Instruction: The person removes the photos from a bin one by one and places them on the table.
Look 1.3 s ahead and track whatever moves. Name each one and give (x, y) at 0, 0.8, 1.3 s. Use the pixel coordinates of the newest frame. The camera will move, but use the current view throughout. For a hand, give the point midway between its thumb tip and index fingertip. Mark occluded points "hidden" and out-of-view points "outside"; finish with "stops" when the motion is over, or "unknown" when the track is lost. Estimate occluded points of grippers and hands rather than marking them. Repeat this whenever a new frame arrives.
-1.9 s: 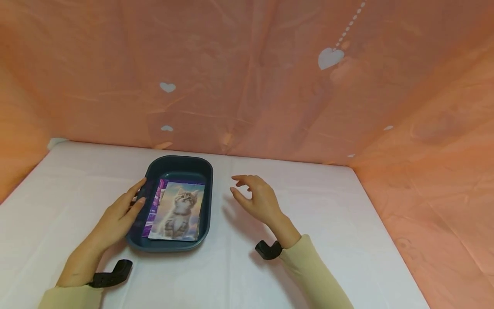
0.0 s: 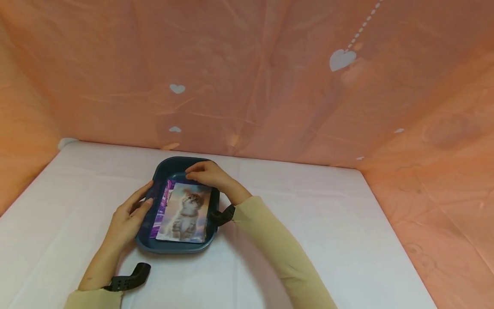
right hand: (182, 174) (178, 181) (178, 185)

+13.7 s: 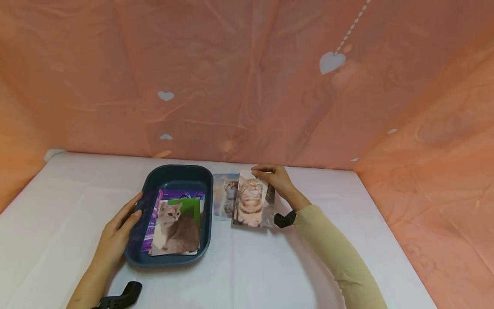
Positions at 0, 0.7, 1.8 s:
orange tabby cat photo: (255, 198) (269, 198) (265, 197)
right hand: (249, 171) (261, 172) (261, 170)

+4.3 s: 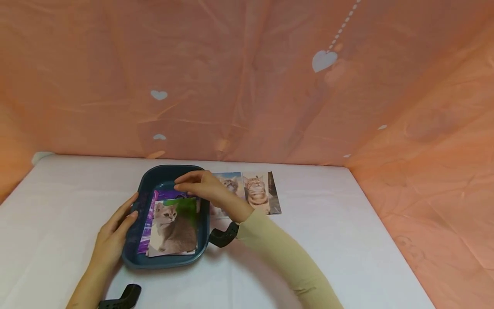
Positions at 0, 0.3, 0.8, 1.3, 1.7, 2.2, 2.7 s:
cat photo with green background: (174, 227) (174, 227) (174, 227) (169, 231) (168, 230) (165, 222) (170, 212)
right hand: (173, 185) (168, 188) (166, 194) (165, 198) (164, 201) (170, 193) (178, 185)

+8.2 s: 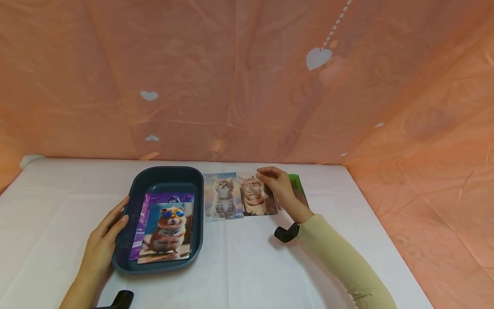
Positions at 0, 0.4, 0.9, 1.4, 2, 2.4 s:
right hand: (255, 173) (243, 177) (231, 184) (216, 191) (203, 194) (189, 195)

